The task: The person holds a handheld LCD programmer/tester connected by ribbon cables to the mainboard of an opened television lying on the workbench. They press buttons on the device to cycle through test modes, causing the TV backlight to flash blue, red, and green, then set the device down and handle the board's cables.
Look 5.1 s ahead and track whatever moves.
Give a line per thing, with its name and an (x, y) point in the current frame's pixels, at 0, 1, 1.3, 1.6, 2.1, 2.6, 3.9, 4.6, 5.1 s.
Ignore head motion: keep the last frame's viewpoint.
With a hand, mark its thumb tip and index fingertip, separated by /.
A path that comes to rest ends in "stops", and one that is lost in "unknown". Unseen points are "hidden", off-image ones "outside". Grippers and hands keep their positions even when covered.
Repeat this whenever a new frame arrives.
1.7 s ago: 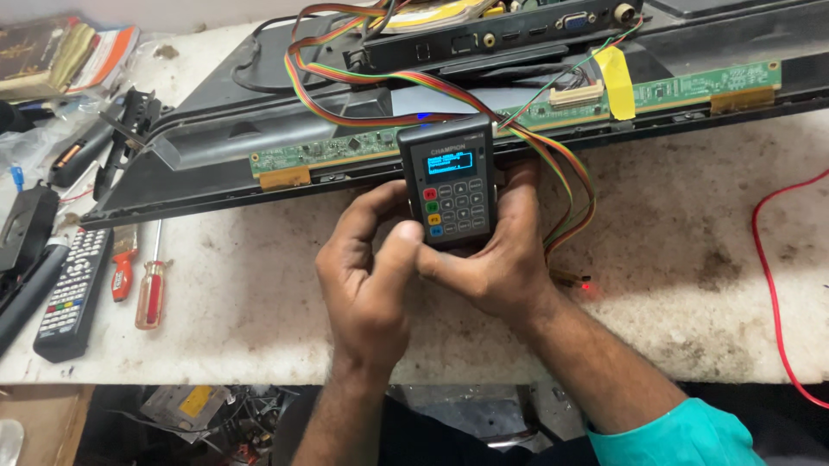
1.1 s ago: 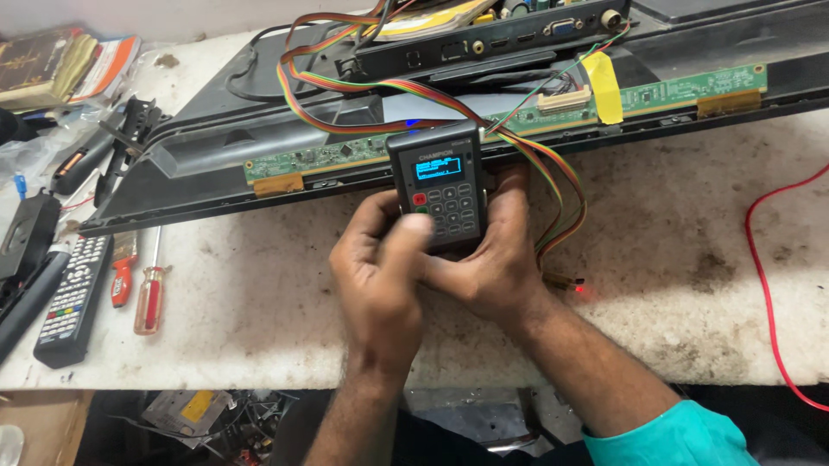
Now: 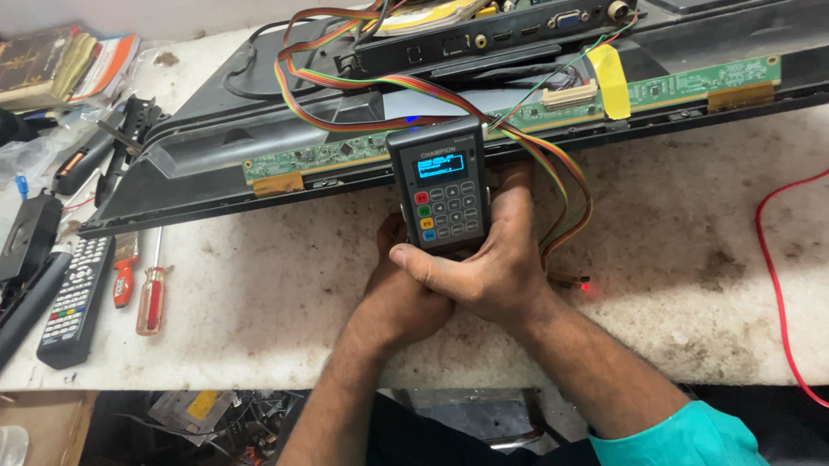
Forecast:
left hand: (462, 278)/(485, 238) (462, 273)/(484, 247) (461, 273)/(483, 240) (466, 273)/(484, 246) stops

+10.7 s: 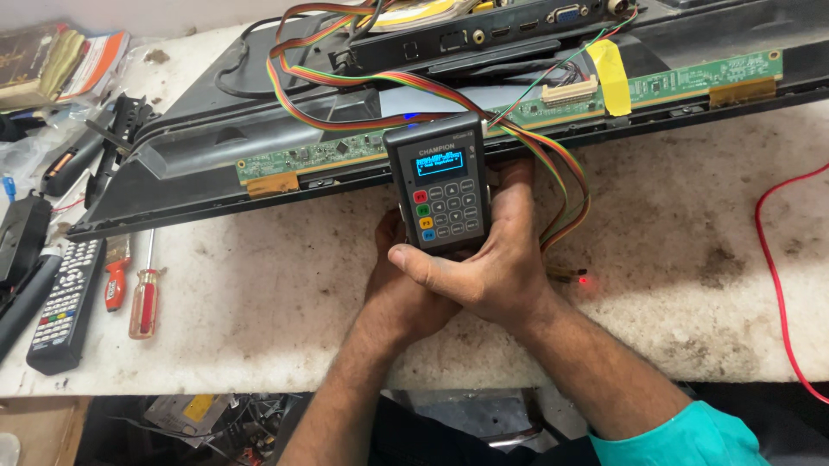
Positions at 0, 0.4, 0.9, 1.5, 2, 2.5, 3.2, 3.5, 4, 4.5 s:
left hand: (480, 272)/(491, 235) (477, 274)/(492, 239) (478, 272)/(490, 236) (475, 264)/(489, 238) (429, 234)/(440, 209) (400, 228)/(399, 194) (438, 216)/(424, 193) (447, 199)/(441, 190) (426, 214)/(429, 188) (419, 209)/(427, 180)
right hand: (399, 253)/(453, 148) (398, 255)/(453, 149) (399, 256)/(450, 155) (396, 256)/(450, 156) (399, 255)/(451, 153) (398, 251)/(449, 156) (396, 252)/(459, 154) (404, 244)/(469, 152) (405, 244)/(458, 155) (408, 247)/(456, 157)

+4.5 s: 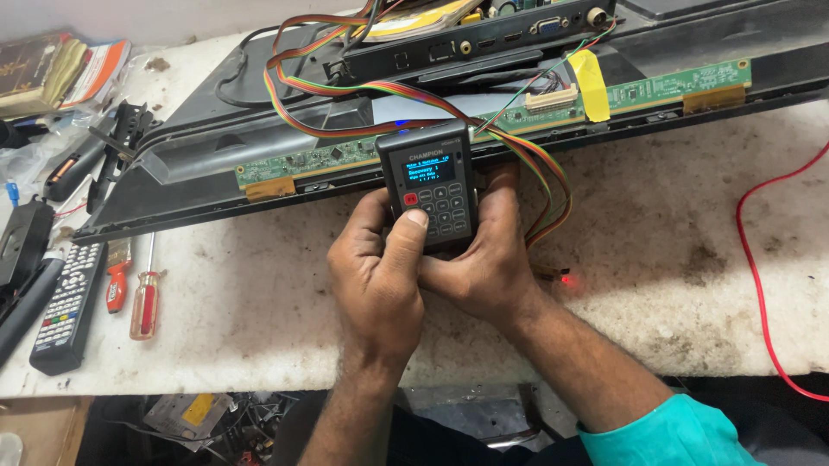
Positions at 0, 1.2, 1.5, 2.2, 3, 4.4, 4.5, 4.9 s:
left hand: (412, 214)/(420, 186) (439, 207)/(429, 198) (446, 208)/(432, 199) (452, 205)/(435, 197) (408, 220)/(422, 205) (446, 282)/(468, 251) (447, 280)/(469, 249) (448, 275)/(470, 247)

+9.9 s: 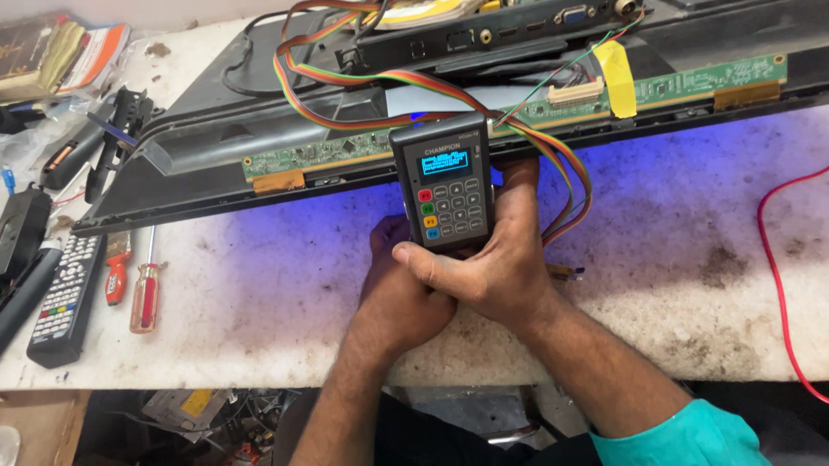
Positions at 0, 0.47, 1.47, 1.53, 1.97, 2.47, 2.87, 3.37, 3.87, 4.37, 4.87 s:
left hand: (455, 272)/(478, 242) (411, 228)/(409, 197) (465, 202)/(446, 196) (463, 203)/(447, 196) (464, 203)/(449, 197) (450, 209)/(444, 193) (418, 213)/(424, 192) (400, 211)/(422, 187) (377, 214)/(403, 196) (454, 261)/(467, 238) (454, 268)/(470, 249)
right hand: (401, 254)/(473, 139) (402, 249)/(472, 138) (410, 234)/(476, 145) (415, 233)/(477, 143) (415, 232)/(476, 140) (407, 241)/(474, 140) (405, 245)/(464, 147) (400, 246)/(463, 149) stops

